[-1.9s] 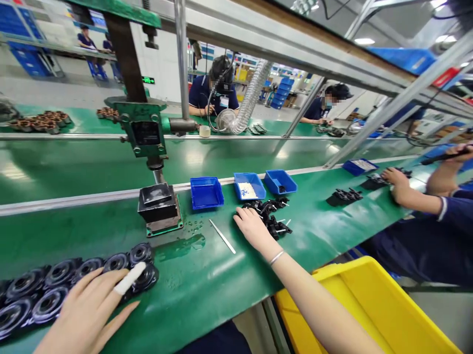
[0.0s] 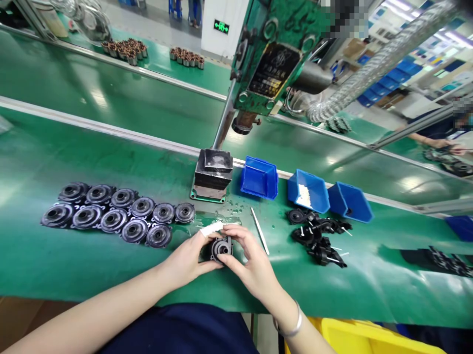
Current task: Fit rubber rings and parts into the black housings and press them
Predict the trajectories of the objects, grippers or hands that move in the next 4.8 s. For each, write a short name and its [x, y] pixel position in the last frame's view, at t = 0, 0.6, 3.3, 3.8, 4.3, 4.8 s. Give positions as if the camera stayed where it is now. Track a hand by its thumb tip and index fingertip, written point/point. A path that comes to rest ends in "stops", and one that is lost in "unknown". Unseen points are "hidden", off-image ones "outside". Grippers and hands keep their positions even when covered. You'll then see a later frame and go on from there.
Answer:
round black housing: [220, 253] [219, 252] [440, 265] hidden hidden hidden
round black housing: [185, 212] [185, 212] hidden hidden hidden [220, 241]
black cover with white shaft: [222, 249] [222, 249] [447, 262] hidden hidden hidden
black cover with white shaft: hidden hidden hidden [357, 224] [391, 232] [262, 224]
left hand: [220, 262]/[219, 232] [220, 263]/[226, 245] unknown
right hand: [222, 255]/[226, 235] [222, 258]/[227, 235] [439, 254]/[454, 259] [352, 219]/[350, 231] [381, 227]/[384, 227] [271, 219]/[264, 216]

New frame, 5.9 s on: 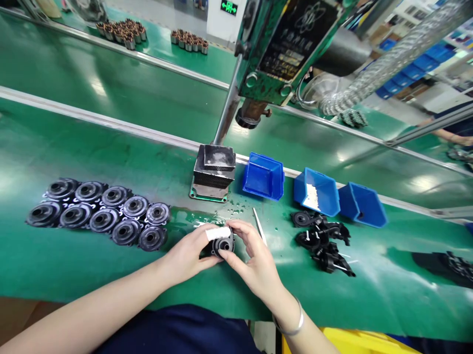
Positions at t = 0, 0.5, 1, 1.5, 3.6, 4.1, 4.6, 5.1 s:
round black housing: [221, 246] [222, 250] [229, 146] [229, 147] hidden hidden hidden hidden
round black housing: [152, 238] [152, 238] [152, 238] [152, 238] [126, 235] [197, 253] [212, 243] [214, 244]
black cover with white shaft: [223, 243] [225, 248] [232, 138] [233, 139] hidden hidden hidden hidden
black cover with white shaft: hidden hidden hidden hidden [351, 269] [288, 256] [249, 237] [228, 232]
left hand: [218, 255]/[224, 232] [221, 258]/[230, 238] [237, 158]/[231, 134] [238, 160]/[231, 137] [179, 247]/[174, 222] [200, 263]/[208, 242] [212, 254]/[215, 221] [214, 255]/[213, 221]
right hand: [224, 250]/[230, 226] [234, 250]/[242, 216] unknown

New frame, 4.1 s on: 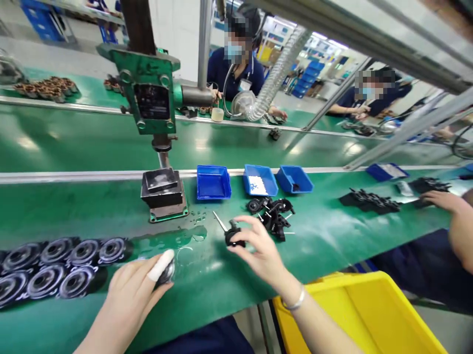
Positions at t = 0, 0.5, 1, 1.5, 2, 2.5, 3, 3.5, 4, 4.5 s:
round black housing: [164, 270] [180, 255] [179, 256] [177, 256] [177, 253] [175, 252] [177, 251] [166, 241] [157, 167] [159, 180]
black cover with white shaft: [235, 237] [202, 235] [179, 237] [175, 246] [184, 239] [178, 249] [179, 248] [168, 237] [160, 161] [161, 173]
press lever with red knob: [204, 41] [204, 41] [204, 41] [204, 41] [204, 41] [204, 41] [204, 41] [204, 41] [254, 12] [202, 23]
left hand: [166, 278]/[167, 253] [180, 266]/[176, 234] [182, 266]/[175, 235] [182, 265]/[176, 234] [184, 265]/[176, 233] [181, 264]/[175, 234] [179, 263]/[180, 243] [167, 244]/[167, 220] [168, 177]/[160, 160] [172, 198]/[163, 176]
right hand: [235, 244]/[234, 241] [200, 244]/[201, 237] [181, 237]/[186, 234] [176, 256]/[176, 250] [186, 235]/[190, 233] [177, 255]/[177, 234] [176, 257]/[179, 231] [193, 198]/[199, 161] [180, 33]/outside unknown

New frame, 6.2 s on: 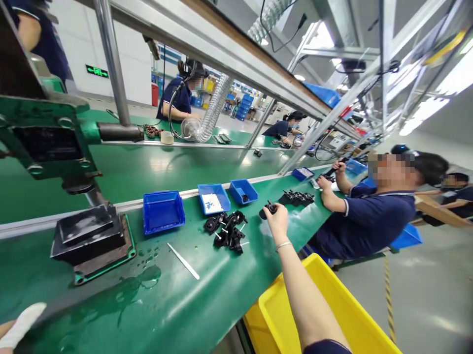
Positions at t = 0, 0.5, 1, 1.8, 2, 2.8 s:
round black housing: hidden hidden [106, 325] [119, 326] [119, 324] [103, 330]
black cover with white shaft: hidden [240, 234] [247, 216] [96, 305] [98, 312] [106, 318]
right hand: [266, 202]/[272, 200] [250, 234]/[242, 232] [252, 216]/[250, 208] [103, 296]/[103, 291] [101, 307]/[101, 300] [102, 317]/[96, 311]

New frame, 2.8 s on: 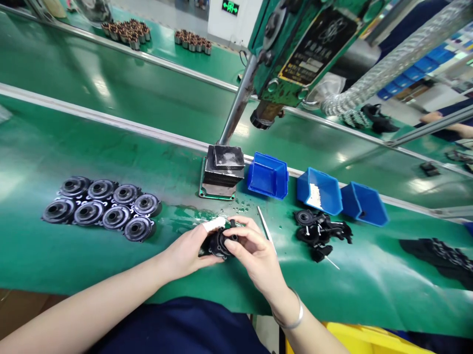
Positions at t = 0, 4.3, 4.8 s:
round black housing: [138, 229] [143, 237] [221, 236]
black cover with white shaft: hidden [385, 244] [265, 217]
left hand: [221, 259]/[221, 222] [147, 238]/[142, 218] [215, 242]/[226, 218]
right hand: [228, 242]/[226, 236] [395, 248]/[386, 232] [277, 211]/[266, 208]

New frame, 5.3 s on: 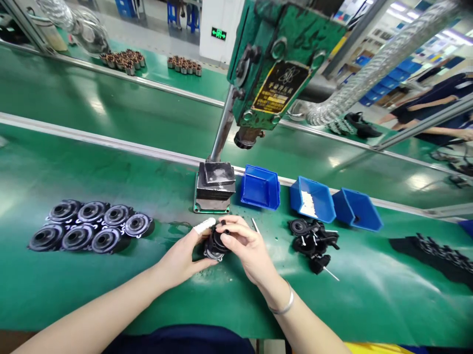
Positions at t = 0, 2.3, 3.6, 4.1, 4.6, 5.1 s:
round black housing: [214, 250] [229, 172] [224, 265] [413, 260] hidden hidden
black cover with white shaft: [220, 238] [232, 165] [225, 261] [417, 255] hidden hidden
left hand: [213, 258]/[211, 221] [236, 189]/[231, 162] [215, 266]/[226, 252] unknown

